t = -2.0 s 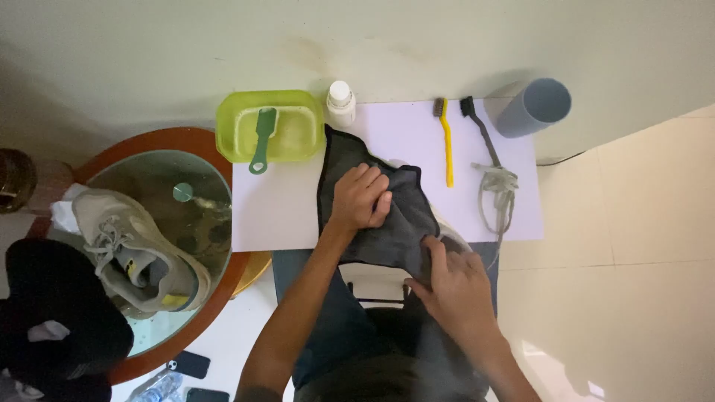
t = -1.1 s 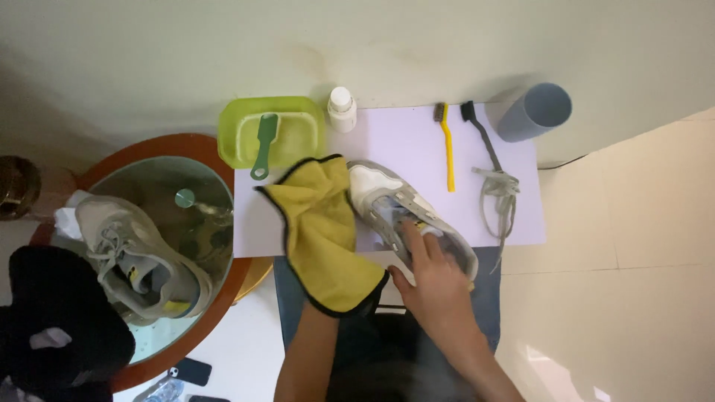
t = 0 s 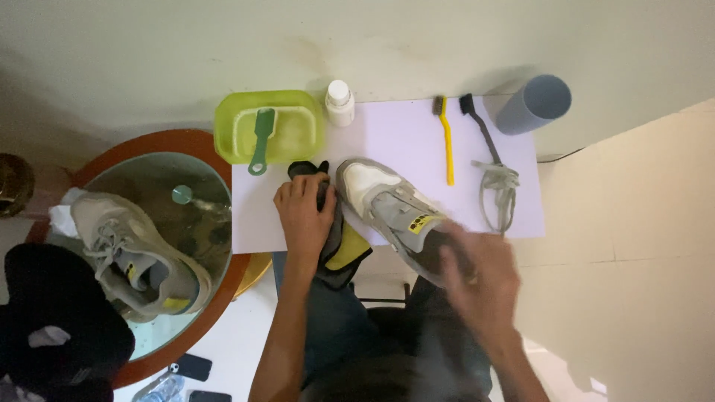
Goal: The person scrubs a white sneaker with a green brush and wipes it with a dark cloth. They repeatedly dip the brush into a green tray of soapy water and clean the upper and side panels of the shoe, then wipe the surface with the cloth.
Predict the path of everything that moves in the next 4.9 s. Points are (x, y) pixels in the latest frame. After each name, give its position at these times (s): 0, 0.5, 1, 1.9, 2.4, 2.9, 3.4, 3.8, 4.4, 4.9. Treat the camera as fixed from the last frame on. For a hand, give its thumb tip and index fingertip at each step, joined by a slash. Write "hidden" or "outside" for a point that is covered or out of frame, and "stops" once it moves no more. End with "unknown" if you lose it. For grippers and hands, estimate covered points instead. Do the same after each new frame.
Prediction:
white and gray unlaced sneaker: (404, 219) (402, 223) (403, 196) (399, 189) (401, 212) (403, 209) (414, 222) (416, 223) (422, 226) (428, 227)
green scrub brush: (263, 138) (263, 138) (263, 138) (263, 130) (251, 126) (248, 143) (345, 191) (329, 185) (373, 212) (390, 228)
dark gray and yellow cloth: (333, 229) (332, 231) (292, 216) (276, 221) stops
left hand: (333, 189)/(327, 179) (344, 223)/(323, 179) (286, 213)/(302, 192) (265, 147)/(252, 140) (241, 140)/(240, 129) (246, 166)/(237, 149) (334, 200)/(332, 186) (318, 171)/(314, 172) (358, 188)/(350, 187) (371, 202)/(369, 202)
right hand: (446, 250)/(451, 224) (438, 281)/(463, 231) (445, 234)/(452, 215) (460, 224)/(449, 189) (456, 214)/(462, 195) (415, 247)/(425, 244) (446, 210)/(462, 221) (450, 197)/(460, 207) stops

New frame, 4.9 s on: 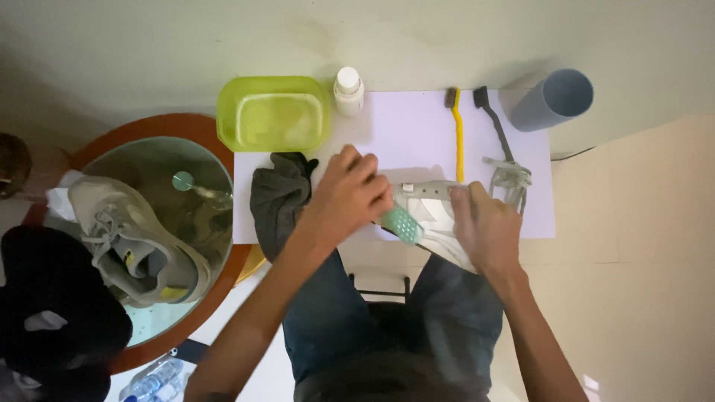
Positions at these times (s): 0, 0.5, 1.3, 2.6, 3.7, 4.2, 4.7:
white and gray unlaced sneaker: (433, 218) (427, 219) (430, 219) (409, 216) (415, 213) (413, 212) (407, 214)
green scrub brush: (394, 219) (378, 203) (395, 225) (324, 177) (386, 216) (379, 209) (348, 192)
left hand: (375, 191)/(373, 192) (363, 178)/(356, 178) (372, 197)/(369, 195) (305, 153)/(292, 140) (372, 194)/(369, 178) (368, 185)/(362, 168) (335, 167)/(325, 146)
right hand: (454, 189)/(466, 203) (454, 194)/(464, 206) (452, 195)/(465, 208) (407, 248)/(430, 189) (404, 239)/(415, 186) stops

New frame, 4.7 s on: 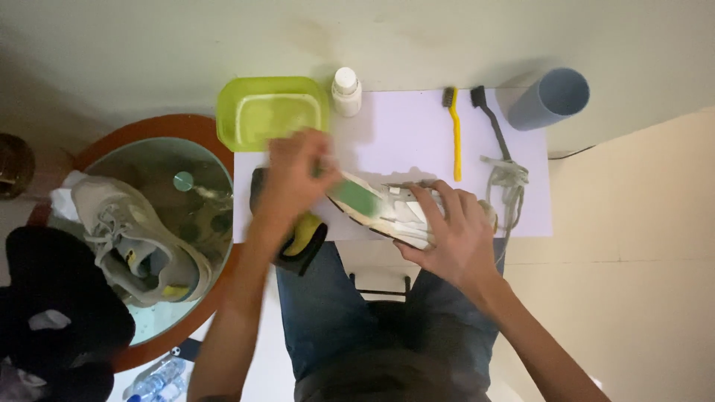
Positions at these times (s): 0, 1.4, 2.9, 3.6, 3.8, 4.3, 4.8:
green scrub brush: (346, 192) (338, 187) (322, 178) (375, 216) (321, 181) (343, 186) (373, 209)
left hand: (333, 168)/(323, 147) (324, 163)/(312, 145) (305, 155)/(292, 144) (364, 190)/(355, 179) (307, 158)/(294, 144) (330, 163)/(318, 147) (363, 180)/(354, 171)

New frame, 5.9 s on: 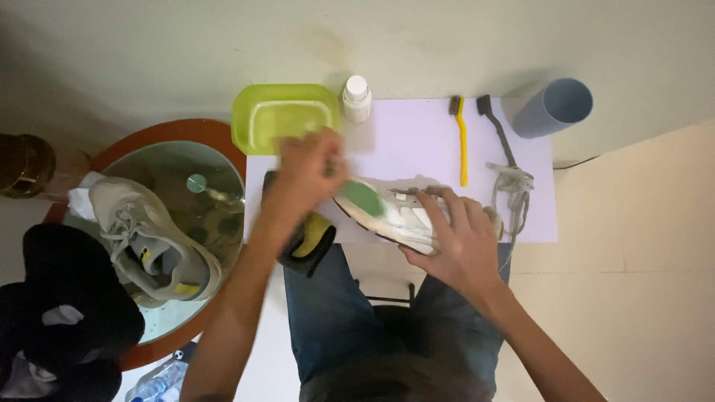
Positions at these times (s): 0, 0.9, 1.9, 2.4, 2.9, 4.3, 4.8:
green scrub brush: (355, 193) (364, 200) (344, 191) (324, 178) (333, 185) (321, 179) (353, 208)
left hand: (344, 167)/(336, 151) (353, 168)/(346, 158) (329, 174)/(321, 169) (315, 160)/(302, 144) (314, 160)/(305, 148) (305, 156)/(293, 146) (338, 184)/(329, 172)

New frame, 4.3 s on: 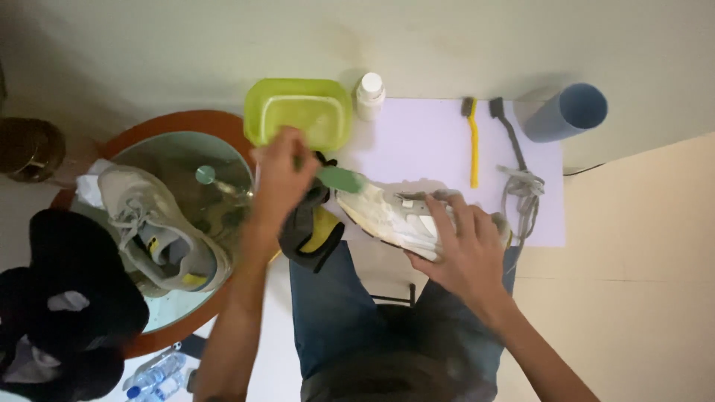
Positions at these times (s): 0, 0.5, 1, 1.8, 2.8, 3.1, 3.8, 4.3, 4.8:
green scrub brush: (331, 176) (363, 207) (363, 206) (336, 184) (397, 228) (332, 179) (386, 217) (281, 125) (283, 124)
left hand: (316, 153)/(305, 142) (348, 182)/(341, 169) (344, 179)/(336, 169) (314, 159)/(304, 147) (381, 201)/(377, 182) (320, 157)/(311, 142) (371, 187)/(368, 177) (255, 139)/(245, 119) (279, 136)/(248, 110)

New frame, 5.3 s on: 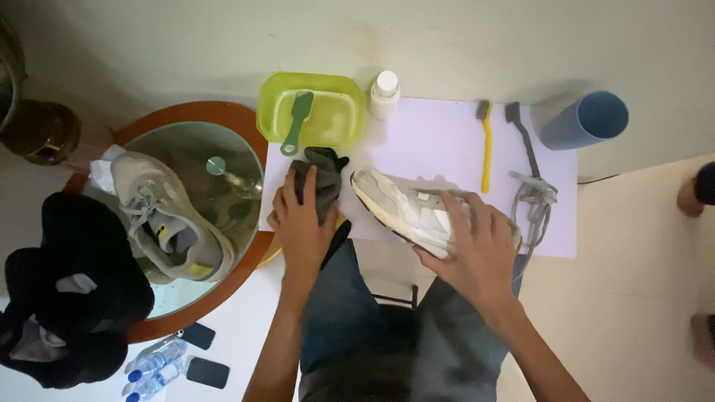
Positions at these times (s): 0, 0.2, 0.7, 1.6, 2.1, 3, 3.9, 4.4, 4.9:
white and gray unlaced sneaker: (427, 218) (427, 218) (428, 201) (430, 220) (426, 222) (410, 204) (428, 215) (423, 212) (424, 211)
dark gray and yellow cloth: (320, 197) (322, 199) (421, 232) (364, 178) (323, 209) (295, 208) stops
left hand: (333, 210)/(313, 174) (315, 203)/(306, 172) (400, 247)/(428, 234) (343, 195)/(365, 167) (313, 204)/(324, 176) (387, 250)/(343, 146) (376, 240)/(395, 162) (423, 219)/(401, 129) (398, 215)/(390, 127)
right hand: (422, 248)/(445, 195) (423, 247)/(446, 194) (431, 252)/(448, 198) (421, 246)/(446, 198) (425, 254)/(446, 205) (397, 237)/(465, 222) (430, 231)/(453, 164) (430, 218)/(461, 170) (433, 216)/(458, 170)

